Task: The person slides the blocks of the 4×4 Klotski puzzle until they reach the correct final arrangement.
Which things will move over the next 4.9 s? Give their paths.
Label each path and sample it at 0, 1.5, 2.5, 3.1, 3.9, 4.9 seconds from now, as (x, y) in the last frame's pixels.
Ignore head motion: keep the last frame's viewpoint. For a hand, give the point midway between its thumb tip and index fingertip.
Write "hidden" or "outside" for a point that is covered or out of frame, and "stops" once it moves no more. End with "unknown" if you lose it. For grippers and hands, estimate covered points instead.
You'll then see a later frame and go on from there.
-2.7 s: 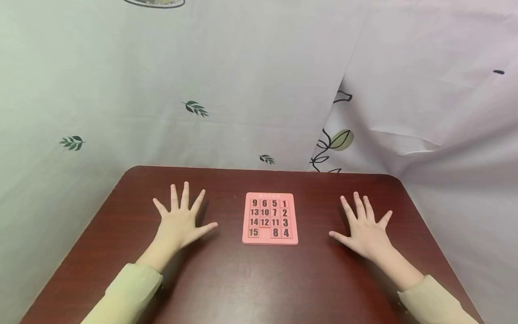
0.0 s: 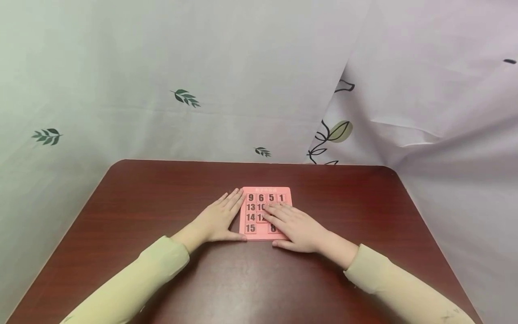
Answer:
pink number 12 tile: (261, 218) (262, 229) stops
pink number 10 tile: (261, 207) (261, 210) (262, 218) stops
pink number 6 tile: (261, 198) (261, 198) (260, 199) (261, 209) stops
right hand: (263, 231) (261, 225) (259, 210) (263, 220) (273, 208) (269, 207)

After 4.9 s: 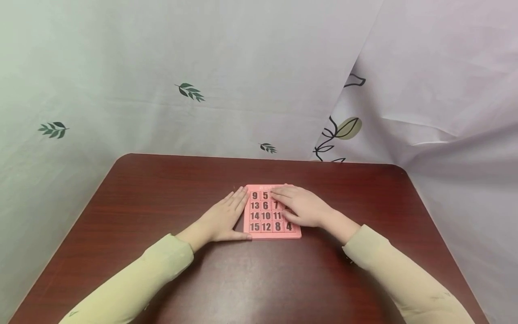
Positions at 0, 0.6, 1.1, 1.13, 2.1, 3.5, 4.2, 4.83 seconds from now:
right hand: (273, 204) (287, 206) (287, 206) (286, 206) (265, 207) (257, 209) (257, 215) (255, 208)

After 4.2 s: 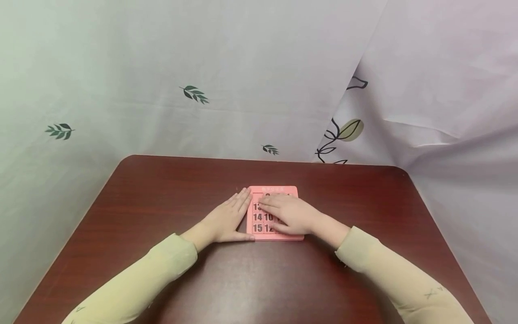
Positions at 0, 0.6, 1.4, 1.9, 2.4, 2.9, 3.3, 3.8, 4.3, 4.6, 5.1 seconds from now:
pink number 12 tile: (269, 229) (269, 229) (269, 229) (269, 229) (269, 229) (269, 229) (269, 228) (269, 228) (259, 227) stops
pink number 15 tile: (257, 229) (257, 229) (257, 229) (257, 229) (258, 227) (258, 218) stops
right hand: (260, 216) (258, 209) (258, 226) (258, 225) (260, 242) (261, 234) (274, 243) (271, 243) (261, 242) (271, 242) (278, 245)

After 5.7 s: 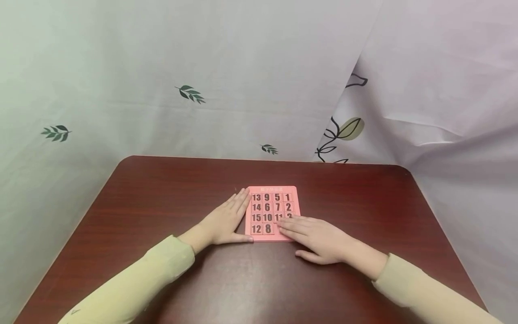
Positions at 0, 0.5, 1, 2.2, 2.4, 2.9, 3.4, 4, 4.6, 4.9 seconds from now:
pink number 2 tile: (288, 207) (288, 207) (288, 207) (288, 207) (289, 208) (290, 218) stops
pink number 1 tile: (287, 197) (287, 197) (287, 197) (287, 197) (287, 197) (287, 197) (288, 199) (289, 208) stops
right hand: (283, 244) (291, 246) (286, 241) (295, 229) (291, 222) (292, 235) (288, 214) (289, 223) (278, 211) (284, 211)

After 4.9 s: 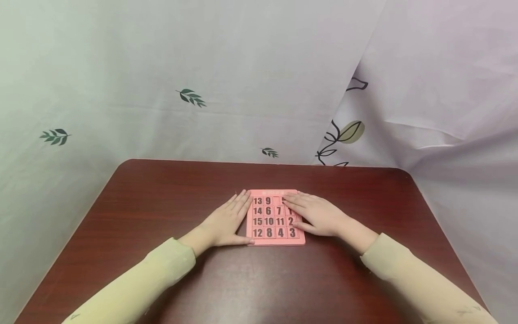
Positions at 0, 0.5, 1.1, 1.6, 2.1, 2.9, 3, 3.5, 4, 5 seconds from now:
pink number 9 tile: (268, 201) (268, 201) (268, 201) (278, 200) hidden hidden hidden hidden hidden (279, 201)
pink number 13 tile: (257, 201) (257, 201) (257, 201) (257, 201) (258, 200) (267, 200) hidden hidden hidden (269, 201)
pink number 14 tile: (257, 212) (257, 212) (257, 212) (257, 212) (257, 212) (257, 212) (258, 212) (258, 204) stops
right hand: (285, 215) (289, 215) (267, 214) (276, 214) (258, 214) (264, 218) (261, 222) (257, 218) (257, 219) (259, 231)

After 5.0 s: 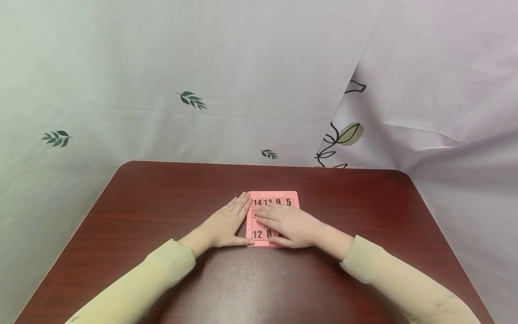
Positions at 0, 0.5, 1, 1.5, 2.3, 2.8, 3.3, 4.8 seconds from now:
pink number 12 tile: (257, 235) (258, 234) (258, 223) stops
pink number 8 tile: (269, 234) (269, 234) (269, 234) (269, 234) (258, 234) stops
pink number 4 tile: hidden hidden hidden hidden hidden (279, 233) (270, 233) (268, 234)
right hand: (258, 232) (260, 248) (260, 237) (275, 248) (273, 248) (286, 251) (275, 250) (293, 238)

